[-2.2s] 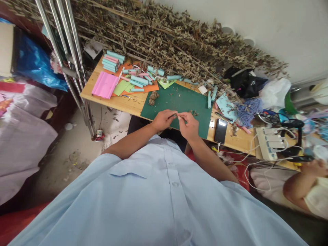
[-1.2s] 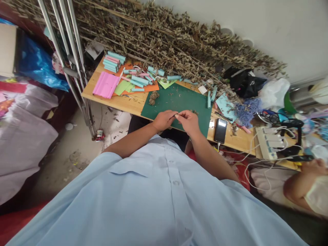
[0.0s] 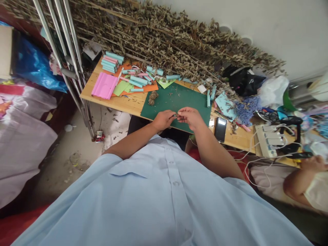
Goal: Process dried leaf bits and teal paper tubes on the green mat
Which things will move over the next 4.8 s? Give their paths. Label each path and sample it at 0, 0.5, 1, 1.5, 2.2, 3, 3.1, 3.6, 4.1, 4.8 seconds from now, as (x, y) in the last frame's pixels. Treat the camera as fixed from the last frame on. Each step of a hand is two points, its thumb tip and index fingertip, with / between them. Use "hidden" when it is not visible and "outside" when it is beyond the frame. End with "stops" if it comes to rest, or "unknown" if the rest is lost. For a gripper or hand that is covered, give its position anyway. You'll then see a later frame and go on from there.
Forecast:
right hand: (175, 113)/(178, 113) (175, 115)/(176, 115) (176, 118)/(172, 115) (190, 112)/(189, 110) (187, 111)/(184, 111) (178, 114)/(175, 114) (177, 114)/(176, 114) (178, 114)/(175, 115) (179, 115)/(176, 116) (178, 116)/(174, 117)

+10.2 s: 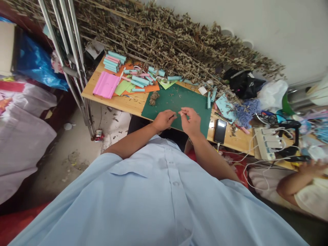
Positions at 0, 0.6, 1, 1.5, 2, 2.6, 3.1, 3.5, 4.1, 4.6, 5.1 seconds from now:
right hand: (181, 113)/(179, 109) (178, 118)/(173, 114) (176, 117)/(176, 109) (176, 114)/(179, 107) (180, 115)/(178, 112) (179, 118)/(174, 117) (178, 118)/(175, 118) (179, 118)/(175, 117) (195, 118)/(193, 117) (193, 118)/(191, 117) (196, 117)/(196, 115)

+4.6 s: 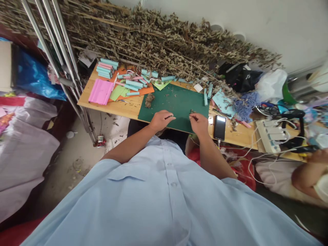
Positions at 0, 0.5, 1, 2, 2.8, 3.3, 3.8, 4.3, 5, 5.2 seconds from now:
right hand: (191, 117)/(189, 116) (193, 116)/(194, 113) (192, 113)/(191, 114) (175, 116)/(172, 117) (175, 117)/(171, 111) (176, 116)/(173, 108) (176, 117)/(173, 112) (176, 115)/(173, 112) (174, 118)/(171, 118) (173, 118)/(171, 118)

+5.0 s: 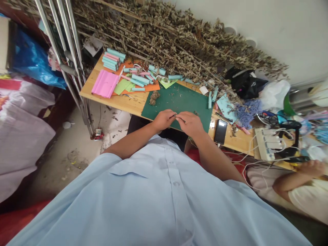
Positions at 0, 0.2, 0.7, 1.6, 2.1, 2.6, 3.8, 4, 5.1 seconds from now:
right hand: (178, 118)/(175, 118) (177, 118)/(175, 118) (179, 118)/(179, 114) (178, 117)/(175, 117) (180, 119)/(175, 117) (175, 118)/(175, 118) (197, 113)/(197, 114) (193, 113)/(193, 114) (179, 117)/(177, 118)

